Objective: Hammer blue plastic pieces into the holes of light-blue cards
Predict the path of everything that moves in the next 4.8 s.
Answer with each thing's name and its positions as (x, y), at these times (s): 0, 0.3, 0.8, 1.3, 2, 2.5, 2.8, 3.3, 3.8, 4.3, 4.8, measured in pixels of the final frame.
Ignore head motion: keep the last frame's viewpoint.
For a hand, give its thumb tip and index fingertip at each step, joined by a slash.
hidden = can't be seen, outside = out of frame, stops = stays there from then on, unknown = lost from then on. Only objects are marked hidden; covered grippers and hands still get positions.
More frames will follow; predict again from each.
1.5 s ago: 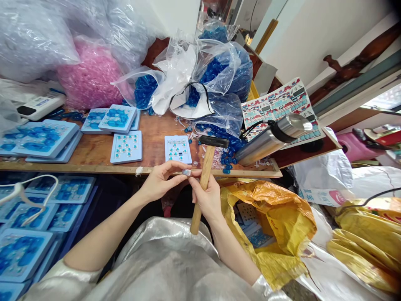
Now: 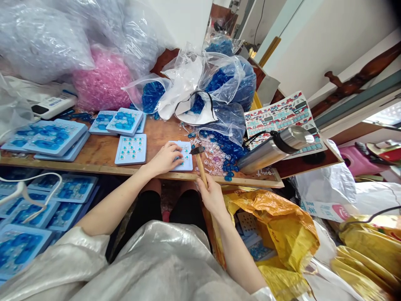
wooden-handled hammer: (203, 174) (197, 174) (198, 174) (200, 172) (204, 174) (197, 171) (207, 170) (214, 169) (214, 168) (214, 169) (211, 169)
left hand: (183, 162)/(182, 160) (181, 161)/(184, 157) (182, 160)/(184, 157) (182, 157)/(182, 157) (183, 159)/(185, 157) (182, 157)/(184, 153) (182, 162)/(186, 159) (177, 131)/(182, 127) (174, 133)/(176, 130) (163, 153)/(166, 153) (174, 160)/(174, 159)
right hand: (199, 179)/(197, 175) (195, 180)/(194, 175) (196, 179)/(193, 177) (196, 178)/(194, 176) (200, 181)/(198, 177) (196, 178)/(195, 176) (204, 175)/(201, 172) (209, 169)/(206, 166) (209, 168)/(206, 166) (207, 169)/(205, 166) (205, 170)/(204, 167)

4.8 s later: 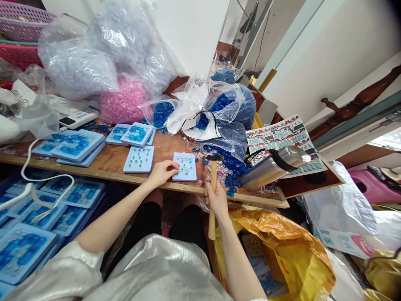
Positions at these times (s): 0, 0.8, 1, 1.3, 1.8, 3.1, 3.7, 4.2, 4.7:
wooden-handled hammer: (213, 182) (216, 182) (218, 183) (222, 184) (223, 183) (214, 183) (216, 185) (218, 187) (219, 190)
left hand: (178, 171)/(178, 170) (181, 161)/(181, 157) (192, 158)/(195, 156) (202, 158)/(204, 159) (203, 160)/(204, 157) (182, 171)/(180, 168) (197, 162)/(197, 161) (186, 156)/(187, 155) (188, 163)/(189, 163)

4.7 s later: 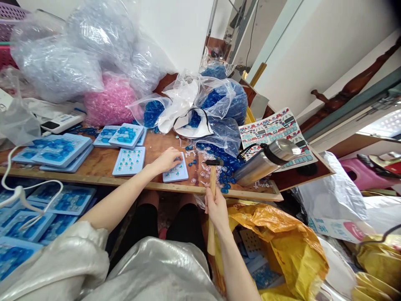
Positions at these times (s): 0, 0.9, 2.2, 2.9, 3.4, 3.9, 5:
wooden-handled hammer: (212, 187) (204, 174) (190, 169) (209, 175) (200, 172) (199, 172) (211, 173)
left hand: (181, 162)/(181, 162) (183, 164)/(185, 161) (177, 158)/(179, 152) (177, 158)/(182, 157) (180, 157)/(183, 157) (182, 156)/(185, 157) (185, 155)/(188, 153)
right hand: (208, 188)/(205, 186) (200, 176)/(198, 174) (190, 170)/(191, 172) (206, 178)/(203, 177) (198, 176)/(196, 178) (197, 176)/(196, 177) (207, 175)/(204, 176)

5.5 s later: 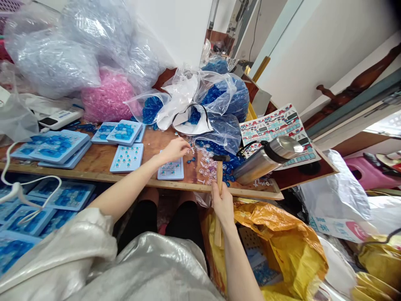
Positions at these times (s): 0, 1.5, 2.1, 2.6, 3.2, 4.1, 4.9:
wooden-handled hammer: (219, 183) (186, 184) (180, 184) (221, 180) (220, 179) (199, 173) (201, 174)
left hand: (187, 150)/(189, 150) (161, 174)/(164, 172) (162, 173)/(164, 170) (185, 171)/(190, 167) (175, 160)/(176, 158) (171, 161)/(172, 161) (159, 133)/(162, 129)
right hand: (215, 185)/(212, 185) (183, 191)/(181, 188) (178, 192)/(179, 189) (215, 179)/(213, 178) (215, 180)/(212, 178) (194, 178)/(194, 177) (196, 175)/(193, 174)

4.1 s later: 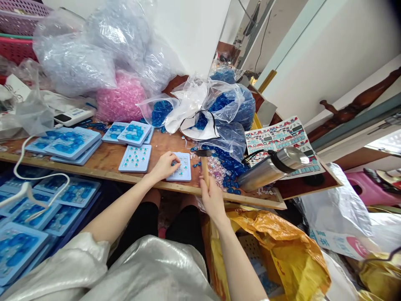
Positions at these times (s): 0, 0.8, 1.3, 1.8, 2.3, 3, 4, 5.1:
wooden-handled hammer: (206, 177) (207, 179) (207, 179) (206, 180) (206, 179) (200, 170) (205, 177) (204, 191)
blue plastic piece: hidden hidden hidden (167, 153) (177, 158) (180, 161) stops
blue plastic piece: hidden hidden hidden hidden hidden hidden (165, 155) (184, 173)
left hand: (179, 164)/(179, 164) (167, 136)/(170, 132) (162, 136)/(163, 131) (163, 156)/(167, 152) (174, 160)/(173, 157) (175, 161)/(177, 157) (160, 158)/(162, 160) (180, 176)/(181, 173)
right hand: (202, 182)/(200, 182) (203, 180)/(199, 178) (203, 179)/(199, 178) (202, 179)/(199, 178) (202, 179)/(199, 178) (195, 175)/(194, 177) (202, 177)/(199, 175) (200, 196)/(197, 194)

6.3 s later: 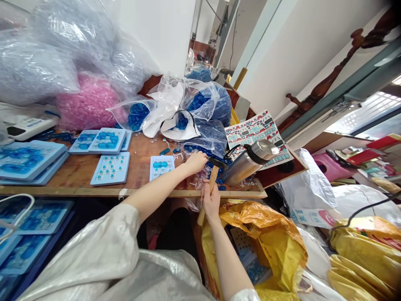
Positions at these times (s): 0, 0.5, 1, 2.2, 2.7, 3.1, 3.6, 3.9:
wooden-handled hammer: (211, 183) (211, 183) (210, 184) (171, 175) (189, 176) (187, 175) (185, 175) (194, 179)
left hand: (203, 162)/(206, 164) (202, 160)/(203, 161) (187, 160)/(191, 160) (153, 169)/(155, 169) (173, 175)/(171, 159) (151, 169)/(157, 167) (152, 167)/(154, 160) (168, 142)/(172, 138)
right hand: (207, 186)/(204, 182) (207, 185)/(204, 181) (206, 185)/(204, 182) (167, 184)/(170, 187) (184, 177)/(183, 182) unknown

